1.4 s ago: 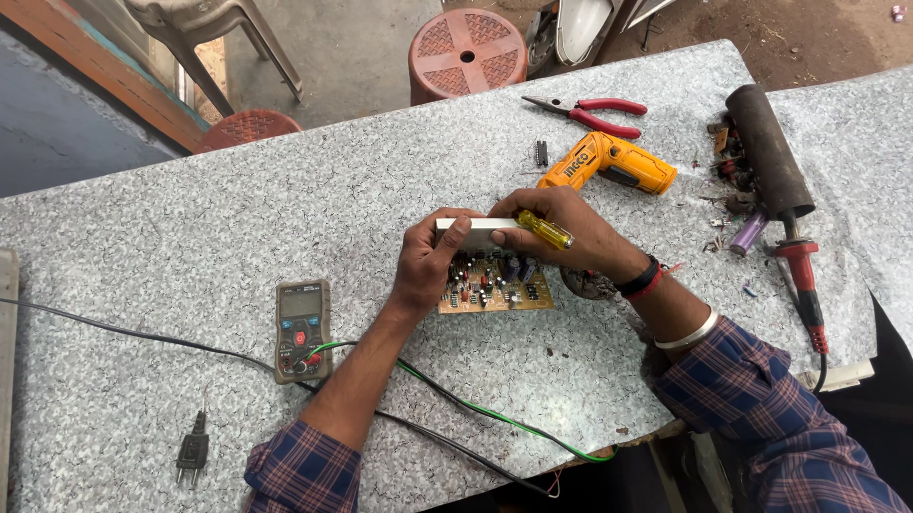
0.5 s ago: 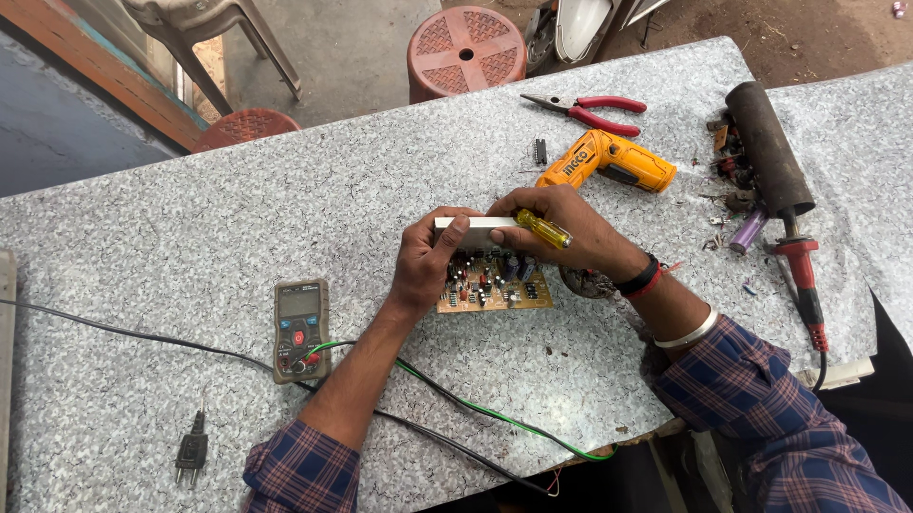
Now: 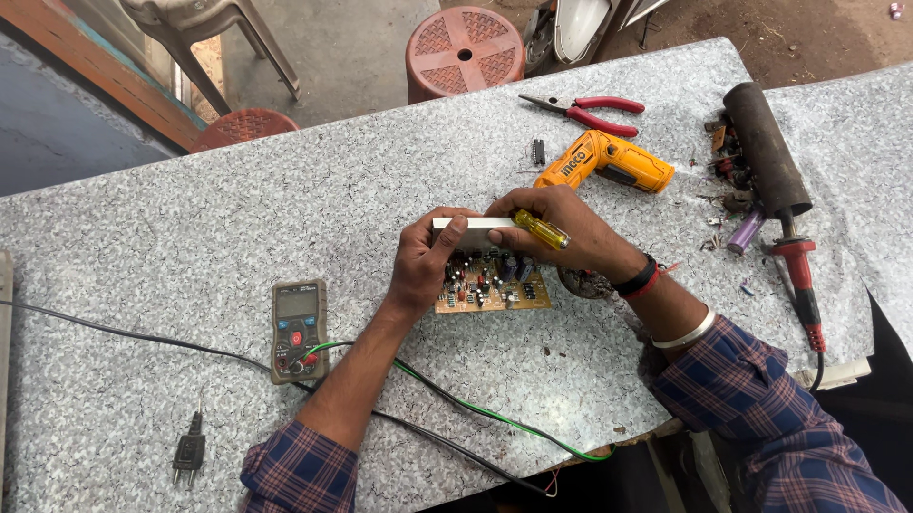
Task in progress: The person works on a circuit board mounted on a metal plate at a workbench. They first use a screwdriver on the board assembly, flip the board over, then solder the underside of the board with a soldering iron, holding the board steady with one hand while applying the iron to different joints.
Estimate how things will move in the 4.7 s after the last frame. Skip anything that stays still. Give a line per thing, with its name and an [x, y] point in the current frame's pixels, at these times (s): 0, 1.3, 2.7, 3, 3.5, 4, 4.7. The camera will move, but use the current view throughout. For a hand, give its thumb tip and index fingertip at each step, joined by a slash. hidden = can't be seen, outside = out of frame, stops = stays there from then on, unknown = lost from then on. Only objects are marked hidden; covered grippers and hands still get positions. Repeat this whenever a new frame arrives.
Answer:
circuit board with metal heat sink: [489, 269] [497, 178] [467, 201] [467, 215] [469, 227] [473, 237] [475, 244]
yellow-handled screwdriver: [531, 224] [536, 133] [506, 150] [503, 162] [505, 169] [514, 173] [520, 171]
left hand: [466, 210]/[484, 213] [479, 114]/[494, 123] [454, 176]/[454, 151] [454, 185]/[452, 164] [461, 196]/[454, 178] [465, 208]/[458, 187] [467, 203]/[459, 191]
right hand: [494, 236]/[491, 217] [499, 145]/[501, 135] [461, 167]/[467, 144] [457, 180]/[463, 158] [458, 186]/[464, 163] [465, 194]/[471, 168] [465, 193]/[472, 166]

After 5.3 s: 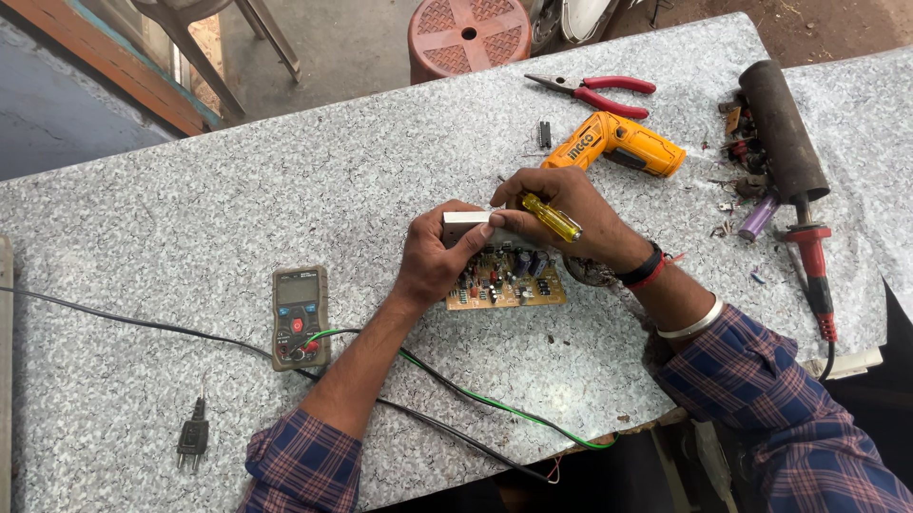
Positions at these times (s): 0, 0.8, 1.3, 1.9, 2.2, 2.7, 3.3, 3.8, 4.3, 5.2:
circuit board with metal heat sink: [502, 265] [500, 265] [501, 267] [508, 275] [511, 277] [516, 283] [516, 284] [514, 281] [504, 271] [506, 277]
yellow-handled screwdriver: [538, 209] [530, 218] [530, 218] [538, 224] [543, 224] [548, 225] [547, 228] [543, 229] [528, 227] [535, 229]
left hand: [489, 229]/[488, 227] [474, 213]/[483, 222] [475, 213]/[482, 221] [479, 212]/[486, 224] [480, 213]/[488, 223] [481, 216]/[489, 226] stops
right hand: [496, 221]/[500, 206] [498, 245]/[494, 211] [500, 247]/[493, 209] [508, 257]/[497, 211] [509, 256]/[500, 212] [514, 260]/[504, 212] [514, 262]/[504, 217] [512, 261]/[504, 218] [501, 254]/[492, 216] [518, 258]/[498, 218]

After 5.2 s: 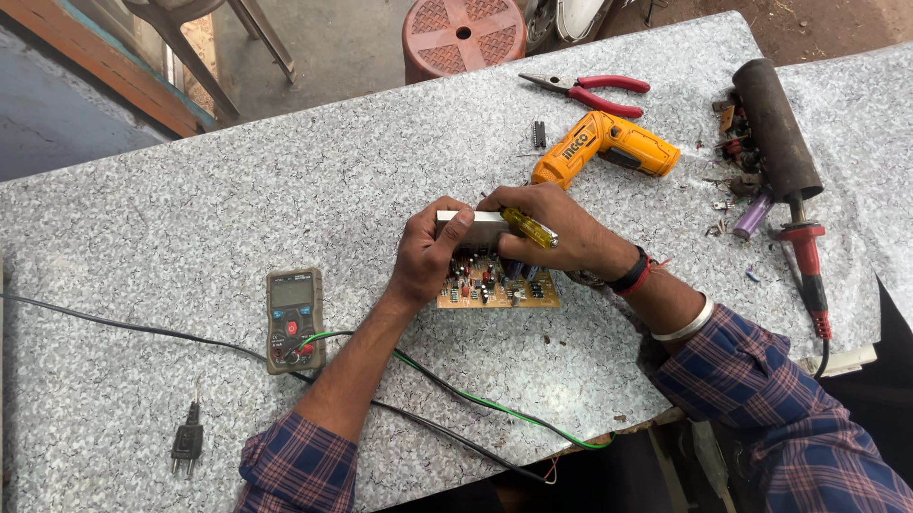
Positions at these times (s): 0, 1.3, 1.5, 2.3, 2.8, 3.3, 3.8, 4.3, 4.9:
circuit board with metal heat sink: [492, 265] [466, 242] [465, 242] [461, 229] [459, 226] [460, 220] [444, 213] [455, 240] [459, 247]
yellow-handled screwdriver: [518, 221] [482, 216] [482, 215] [486, 205] [483, 202] [484, 197] [485, 194] [488, 197] [473, 182]
left hand: [467, 213]/[474, 225] [461, 206]/[466, 214] [455, 208]/[459, 215] [441, 198]/[450, 205] [437, 197]/[446, 203] [431, 198]/[427, 178] [429, 194]/[420, 171] [440, 206]/[453, 208] [444, 213]/[458, 218]
right hand: [502, 247]/[485, 211] [459, 214]/[464, 215] [462, 214]/[466, 214] [468, 208]/[468, 203] [464, 206]/[464, 198] [464, 197]/[464, 196] [466, 192]/[465, 189] [477, 185]/[468, 199] [471, 185]/[468, 182]

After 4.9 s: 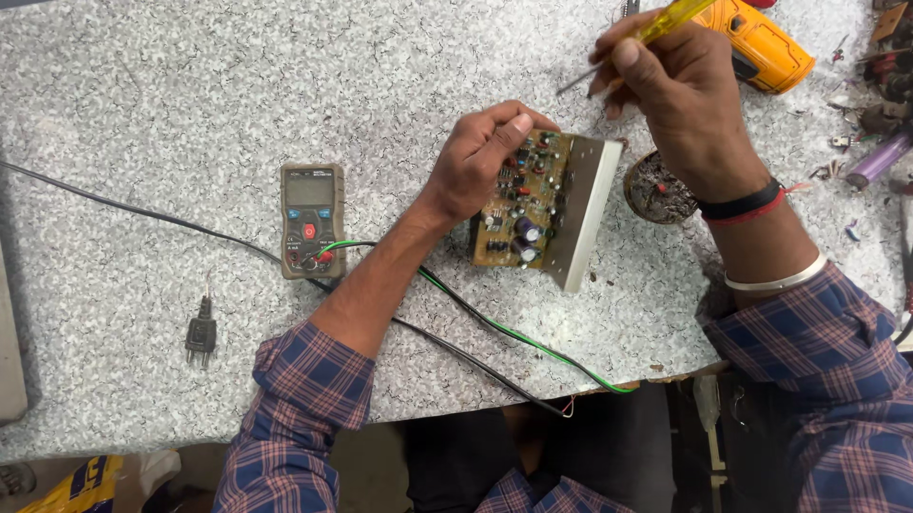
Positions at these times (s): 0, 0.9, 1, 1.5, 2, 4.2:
circuit board with metal heat sink: [545, 205] [539, 218] [538, 219] [543, 196] [543, 181] [528, 171]
yellow-handled screwdriver: [645, 34] [605, 78] [606, 79] [606, 70] [545, 101] [545, 101]
left hand: [527, 119]/[553, 136] [529, 132]/[551, 147] [529, 132]/[548, 148] [518, 109]/[544, 125] [512, 95]/[543, 106] [498, 167]/[509, 124]
right hand: [621, 50]/[605, 44] [589, 94]/[596, 61] [590, 99]/[596, 71] [589, 91]/[604, 53] [599, 72]/[599, 72] outside

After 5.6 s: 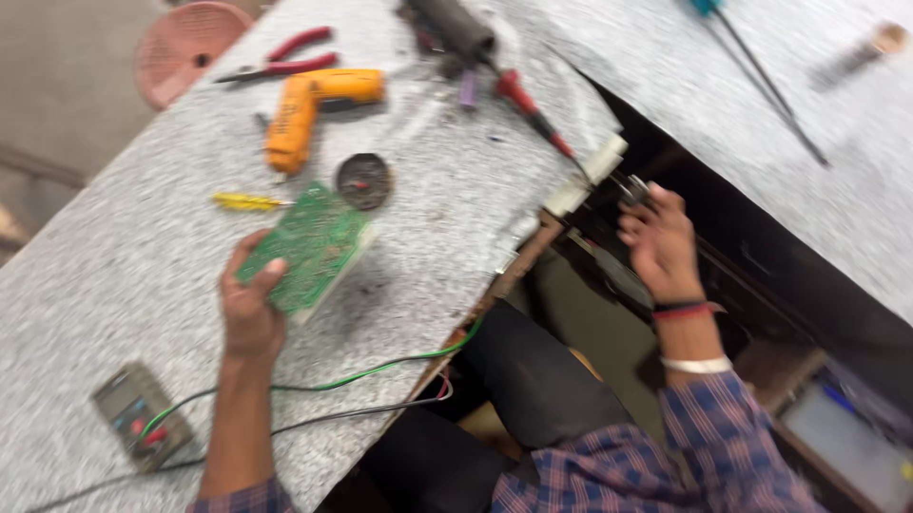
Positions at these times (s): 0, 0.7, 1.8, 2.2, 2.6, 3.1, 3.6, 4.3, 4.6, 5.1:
circuit board with metal heat sink: [308, 252] [304, 252] [338, 253] [346, 248] [329, 250] [291, 240] [299, 246] [293, 250] [298, 249] [307, 249]
red and black soldering iron: [514, 91] [514, 91] [506, 100] [510, 109] [462, 87] [264, 171] [276, 160] [265, 165] [256, 183] [233, 193]
black power plug on a cord: [635, 192] [595, 196] hidden hidden hidden hidden hidden hidden hidden hidden
left hand: [281, 251]/[274, 215] [276, 257]/[274, 225] [314, 252]/[314, 222] [320, 248]/[320, 218] [217, 224]/[306, 213] [172, 233]/[281, 218] [176, 226]/[289, 225] [170, 232]/[296, 231] [178, 226]/[298, 233] [189, 227]/[307, 237]
right hand: [652, 174]/[634, 182] [613, 168]/[605, 183] [566, 131]/[525, 134] [559, 127]/[549, 112] [540, 38]/[506, 45] [345, 118]/[346, 116] [338, 104]/[326, 112] [328, 112]/[335, 126] [366, 154]/[334, 146] [363, 173]/[320, 165]

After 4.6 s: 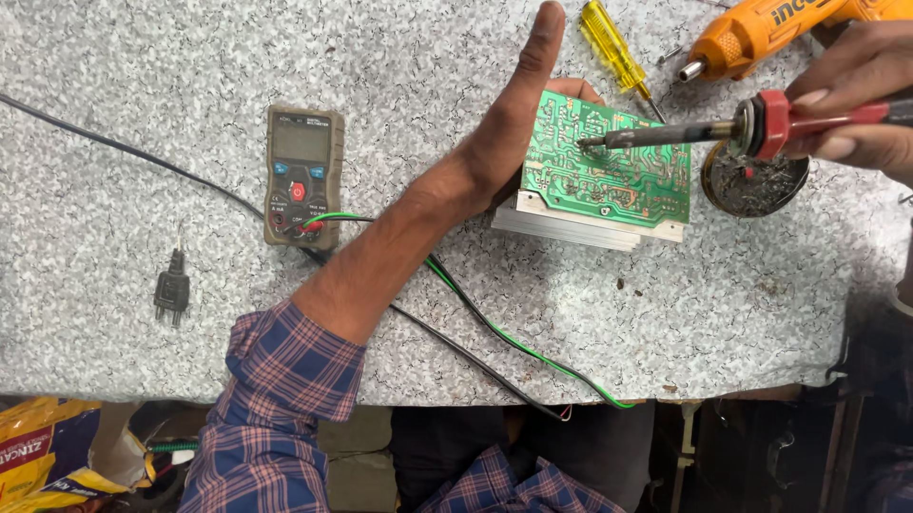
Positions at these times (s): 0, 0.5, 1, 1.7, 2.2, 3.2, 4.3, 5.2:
red and black soldering iron: [782, 124] [780, 130] [775, 130] [775, 132] [769, 130] [756, 122] [750, 121] [748, 119]
left hand: [540, 16]/[597, 134] [546, 29]/[597, 144] [550, 26]/[595, 139] [552, 36]/[594, 148] stops
right hand: [797, 147]/[769, 93] [768, 167]/[746, 109] [759, 177]/[736, 125] [775, 166]/[764, 129] [783, 158]/[779, 122] [796, 151]/[793, 118] [791, 152]/[786, 126] [792, 148]/[786, 123]

